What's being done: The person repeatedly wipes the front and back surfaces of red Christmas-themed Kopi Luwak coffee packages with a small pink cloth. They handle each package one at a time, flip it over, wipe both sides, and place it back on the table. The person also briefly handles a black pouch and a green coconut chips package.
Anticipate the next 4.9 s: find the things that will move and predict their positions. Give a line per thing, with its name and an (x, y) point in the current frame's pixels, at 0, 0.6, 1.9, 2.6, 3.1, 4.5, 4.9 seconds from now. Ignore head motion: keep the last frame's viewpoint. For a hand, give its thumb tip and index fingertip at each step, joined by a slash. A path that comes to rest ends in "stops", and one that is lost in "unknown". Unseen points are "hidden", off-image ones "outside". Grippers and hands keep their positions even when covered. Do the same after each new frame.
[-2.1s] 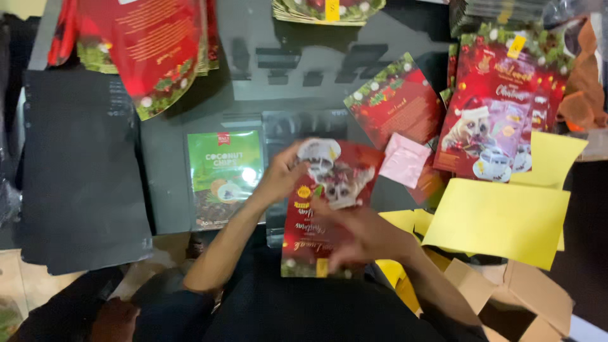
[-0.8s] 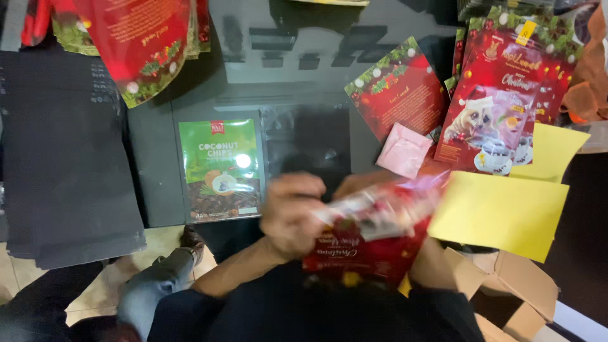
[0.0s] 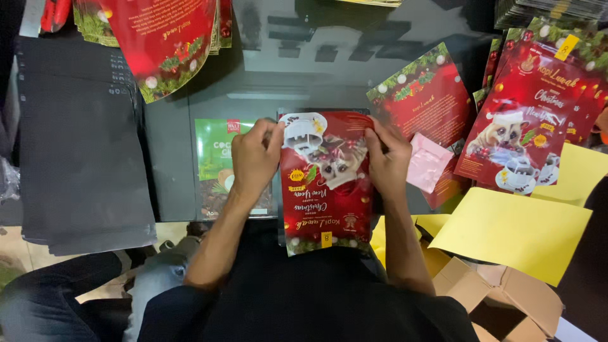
red Kopi Luwak front label with civet picture: (327, 182) (321, 175) (339, 177) (331, 173) (324, 173) (321, 176) (330, 153)
small pink cloth: (427, 161) (427, 161) (427, 161) (427, 161) (427, 161) (427, 161) (447, 138)
yellow backing sheet: hidden hidden hidden hidden (337, 111) (531, 232) (531, 232)
left hand: (282, 129)/(281, 140) (279, 113)/(278, 131) (268, 169)/(279, 154) (281, 204)/(293, 128) (313, 177)/(306, 122) (277, 170)/(271, 134) (292, 220)/(296, 198)
right hand: (365, 131)/(368, 119) (363, 126)/(363, 116) (324, 133)/(330, 110) (315, 128)/(343, 122) (371, 187)/(361, 166) (386, 157)/(428, 121) (428, 147)/(445, 122)

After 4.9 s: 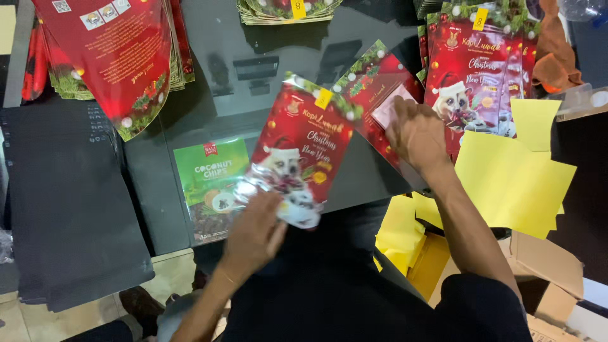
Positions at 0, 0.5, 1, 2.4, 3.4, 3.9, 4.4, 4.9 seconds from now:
red Kopi Luwak front label with civet picture: (300, 150) (309, 140) (311, 126) (301, 125) (303, 123) (293, 127) (298, 130) (307, 131)
small pink cloth: (394, 108) (411, 117) (337, 182) (289, 134) (279, 189) (238, 105) (254, 163) (287, 152)
left hand: (280, 222)/(278, 198) (331, 231)/(333, 210) (341, 207)/(340, 202) (338, 207)/(341, 198) (321, 196)/(334, 187) (326, 211)/(333, 198) (268, 125)/(270, 100) (287, 188)/(280, 109)
right hand: (390, 128)/(398, 103) (431, 117)/(409, 94) (342, 199)/(327, 183) (311, 136)/(299, 128) (306, 188)/(300, 178) (267, 122)/(253, 107) (282, 169)/(269, 162) (293, 150)/(298, 160)

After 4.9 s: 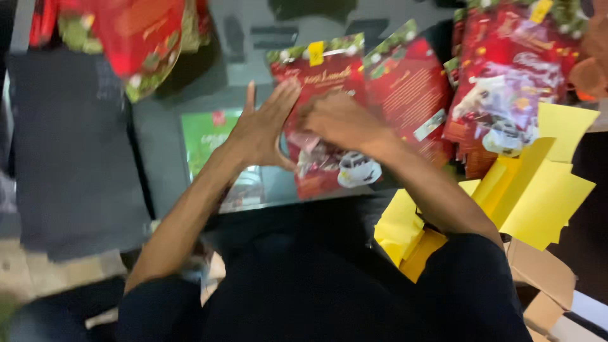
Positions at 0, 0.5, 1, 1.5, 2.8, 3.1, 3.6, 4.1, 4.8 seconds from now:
red Kopi Luwak front label with civet picture: (325, 116) (324, 114) (323, 118) (296, 121) (272, 141) (271, 140) (276, 141) (283, 154) hidden
small pink cloth: (306, 139) (399, 188) (344, 78) (344, 177) (364, 171) (344, 123) (375, 191) (408, 129) (408, 129)
left hand: (298, 172)/(300, 89) (340, 198)/(349, 159) (357, 199)/(377, 186) (318, 160)/(298, 147) (341, 164)/(327, 100) (340, 166)/(322, 99) (341, 167)/(332, 106) (298, 210)/(314, 202) (353, 130)/(369, 126)
right hand: (308, 134)/(312, 145) (400, 197)/(381, 173) (356, 81)/(346, 77) (352, 174)/(338, 160) (360, 168)/(350, 158) (351, 120)/(341, 113) (366, 174)/(364, 173) (352, 147)/(376, 112) (353, 188)/(348, 191)

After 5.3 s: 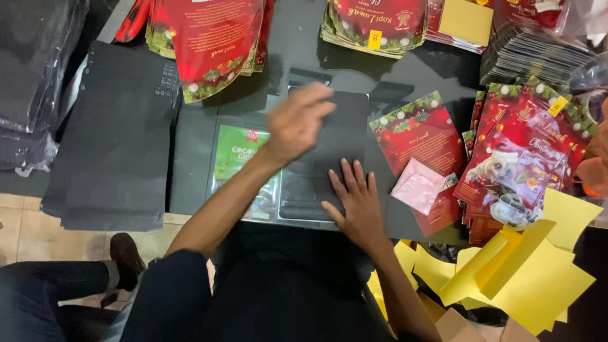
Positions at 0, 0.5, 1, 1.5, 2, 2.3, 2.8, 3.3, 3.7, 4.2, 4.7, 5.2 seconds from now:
red Kopi Luwak back label with barcode: (217, 36) (322, 126) (341, 211) (344, 233) (345, 232) (348, 233) (336, 220) (323, 180) (320, 173) (320, 169) (322, 169) (321, 176)
left hand: (318, 108)/(333, 108) (321, 208)/(325, 205) (329, 176)/(338, 160) (333, 197)/(344, 185) (330, 196)/(323, 202) (337, 200)/(336, 195) (288, 166)/(290, 168) (296, 131)/(292, 137) (293, 118)/(291, 128) (291, 117)/(290, 127) (291, 117)/(290, 127) (293, 119)/(282, 127)
right hand: (324, 204)/(330, 173) (387, 184)/(382, 159) (382, 191)/(421, 169) (328, 197)/(346, 179) (334, 189)/(345, 181) (375, 192)/(382, 166) (362, 207)/(356, 169) (363, 146)/(364, 141) (361, 139)/(363, 129) (360, 138)/(361, 130) stops

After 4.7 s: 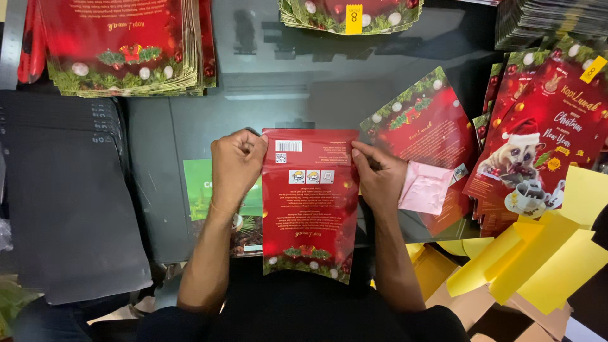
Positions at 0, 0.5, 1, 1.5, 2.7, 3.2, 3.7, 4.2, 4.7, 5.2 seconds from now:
red Kopi Luwak back label with barcode: (310, 202) (311, 204) (337, 193) (331, 192) (353, 197) (328, 195) (333, 183) (330, 193) (317, 166) (332, 157)
small pink cloth: (425, 188) (425, 188) (425, 188) (425, 188) (425, 188) (425, 188) (425, 188) (467, 182) (406, 265) (349, 152)
yellow backing sheet: hidden hidden hidden hidden hidden (438, 199) (569, 223) stops
left hand: (263, 139)/(265, 153) (266, 141)/(256, 152) (257, 246)/(266, 225) (267, 245)/(277, 229) (308, 211)/(281, 162) (317, 195)/(301, 158) (346, 189)/(346, 157) (293, 203)/(295, 169) (333, 275)/(342, 249) (363, 253)/(368, 241)
right hand: (353, 151)/(352, 142) (354, 153)/(350, 144) (269, 201)/(267, 155) (242, 144)/(263, 102) (344, 213)/(374, 193) (475, 247)/(477, 250) (329, 207)/(358, 157) (413, 176)/(444, 141) (389, 260)/(386, 233) (345, 142)/(343, 134)

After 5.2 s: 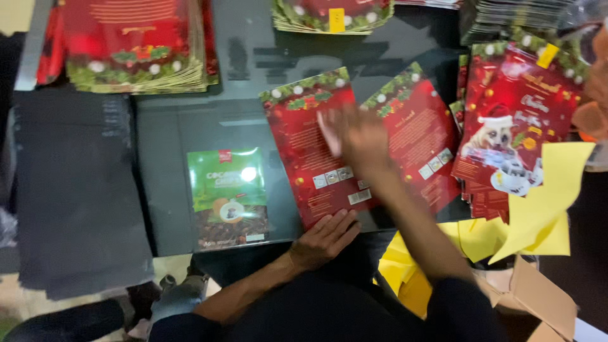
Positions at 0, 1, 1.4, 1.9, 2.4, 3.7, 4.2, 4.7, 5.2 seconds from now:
red Kopi Luwak back label with barcode: (319, 147) (317, 145) (317, 149) (316, 146) (318, 141) (314, 146) (302, 167) (298, 161) (291, 161)
small pink cloth: (332, 131) (338, 200) (306, 114) (314, 182) (317, 234) (350, 207) (375, 224) (341, 182) (334, 195)
left hand: (354, 236)/(358, 224) (345, 238)/(352, 225) (347, 237)/(356, 223) (347, 241)/(353, 228) (345, 240)/(354, 227) (339, 145)/(334, 122) (326, 219)/(328, 211) (321, 211)/(287, 151) (310, 214)/(285, 151)
right hand: (329, 129)/(327, 122) (339, 186)/(336, 188) (317, 116)/(308, 109) (310, 170)/(300, 161) (320, 226)/(301, 215) (362, 213)/(346, 200) (381, 220)/(371, 214) (347, 174)/(334, 169) (340, 182)/(327, 178)

